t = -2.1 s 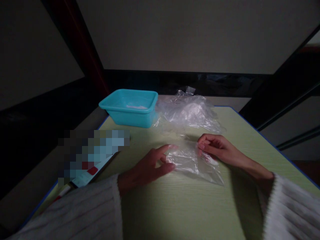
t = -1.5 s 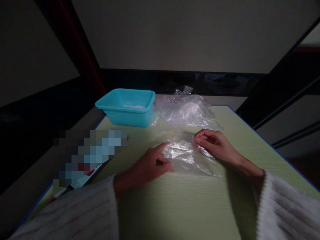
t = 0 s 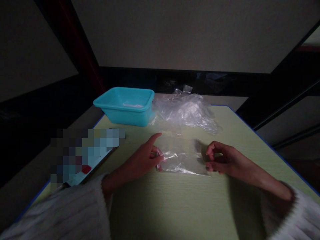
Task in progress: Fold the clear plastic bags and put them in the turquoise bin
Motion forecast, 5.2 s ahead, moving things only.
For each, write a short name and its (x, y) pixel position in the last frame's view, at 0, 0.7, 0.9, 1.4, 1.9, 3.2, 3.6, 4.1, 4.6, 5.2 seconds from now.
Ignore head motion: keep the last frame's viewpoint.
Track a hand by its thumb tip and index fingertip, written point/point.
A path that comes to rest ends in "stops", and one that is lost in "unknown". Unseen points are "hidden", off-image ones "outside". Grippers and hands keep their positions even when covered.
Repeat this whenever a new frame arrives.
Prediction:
clear plastic bag: (183, 155) (182, 155) (182, 154) (181, 154) (182, 153) (179, 152) (178, 154) stops
left hand: (164, 158)/(162, 135) (166, 161)/(163, 136) (167, 163)/(164, 136) (165, 167)/(162, 136) (166, 162)/(162, 135) (161, 156)/(156, 136) (162, 168)/(158, 137) (161, 160)/(166, 144) (174, 182)/(176, 155) (179, 206)/(186, 169)
right hand: (204, 165)/(211, 158) (203, 168)/(207, 160) (203, 164)/(206, 157) (202, 160)/(207, 158) (202, 154)/(204, 155) (188, 200)/(175, 162) (189, 182)/(178, 155) (188, 189)/(178, 156) (188, 197)/(179, 157) (192, 193)/(184, 152)

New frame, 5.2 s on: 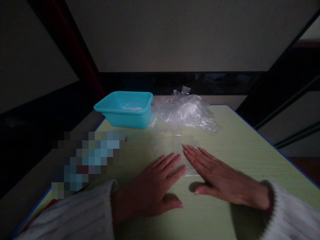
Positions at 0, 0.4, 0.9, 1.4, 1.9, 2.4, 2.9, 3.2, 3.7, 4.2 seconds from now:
clear plastic bag: (178, 156) (179, 156) (177, 155) (178, 153) (189, 157) (191, 192) (180, 181) (176, 180) (173, 177) (177, 180)
left hand: (181, 208)/(186, 169) (178, 200)/(183, 162) (171, 179)/(172, 174) (168, 171)/(169, 173) (165, 157)/(165, 164) (167, 157)/(162, 162) (163, 156)/(159, 159) (161, 152)/(158, 154) (160, 147)/(159, 147) (156, 174)/(159, 144)
right hand: (193, 194)/(183, 153) (192, 195)/(181, 153) (200, 174)/(196, 177) (199, 160)/(199, 164) (211, 151)/(210, 155) (206, 153)/(208, 157) (193, 150)/(192, 148) (194, 157)/(189, 149) (198, 163)/(192, 152) (201, 161)/(194, 150)

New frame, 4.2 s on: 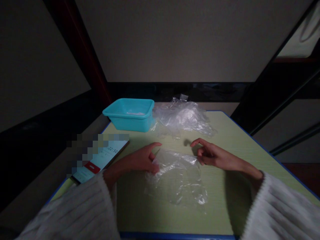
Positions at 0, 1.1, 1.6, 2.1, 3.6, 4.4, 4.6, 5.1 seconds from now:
clear plastic bag: (177, 177) (174, 175) (174, 171) stops
left hand: (157, 172)/(160, 146) (158, 147)/(155, 135) (155, 145)/(151, 133) (153, 151)/(151, 130) (173, 171)/(172, 148) (170, 164)/(176, 157) stops
right hand: (198, 160)/(192, 150) (195, 186)/(178, 151) unknown

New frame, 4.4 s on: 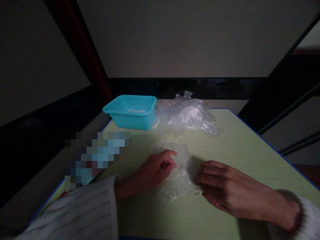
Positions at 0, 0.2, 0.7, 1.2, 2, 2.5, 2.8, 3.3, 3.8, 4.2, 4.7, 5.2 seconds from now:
clear plastic bag: (176, 171) (175, 171) (174, 171) (173, 170) (175, 163) (176, 159) (176, 156) (177, 159) stops
left hand: (172, 166)/(178, 158) (172, 166)/(178, 158) (171, 166)/(178, 159) (170, 166)/(176, 166) (164, 160)/(169, 156) (158, 147)/(160, 152) (158, 141)/(159, 148) (160, 150)/(162, 148) (162, 161)/(163, 149) (161, 161)/(163, 148) (160, 159)/(163, 146) (160, 154)/(161, 144)
right hand: (201, 191)/(206, 196) (200, 193)/(204, 198) (200, 192)/(204, 196) (198, 186)/(191, 181) (201, 180)/(195, 185) (193, 155)/(199, 162) (190, 152)/(193, 149) (192, 157)/(192, 148) (195, 158)/(194, 149) (197, 157)/(193, 148) (182, 185)/(179, 155) (182, 185)/(180, 153)

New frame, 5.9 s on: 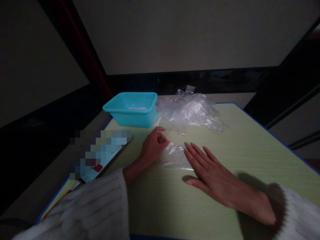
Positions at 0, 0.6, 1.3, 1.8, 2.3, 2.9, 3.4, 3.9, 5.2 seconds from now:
left hand: (167, 142)/(166, 132) (184, 156)/(188, 145) (191, 169)/(186, 147) (182, 162)/(174, 143) (203, 181)/(189, 151) (187, 171)/(175, 146) (179, 165)/(175, 143) (163, 151)/(168, 133) (175, 167)/(178, 168)
right hand: (185, 181)/(182, 150) (186, 184)/(185, 148) (184, 183)/(184, 148) (185, 183)/(184, 150) (187, 182)/(186, 150) (185, 182)/(185, 151) (193, 163)/(187, 144) (212, 169)/(197, 167) (203, 179)/(200, 181)

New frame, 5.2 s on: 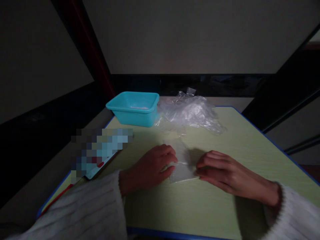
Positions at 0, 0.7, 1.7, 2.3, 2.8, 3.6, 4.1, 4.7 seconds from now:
left hand: (174, 165)/(177, 166) (175, 178)/(176, 177) (183, 200)/(192, 168) (182, 205)/(193, 174) unknown
right hand: (201, 177)/(198, 179) (196, 178)/(197, 183) (203, 188)/(192, 185) (202, 189)/(195, 188) (205, 188)/(195, 184) (203, 187)/(196, 189) (196, 178)/(201, 185) (193, 177)/(200, 185)

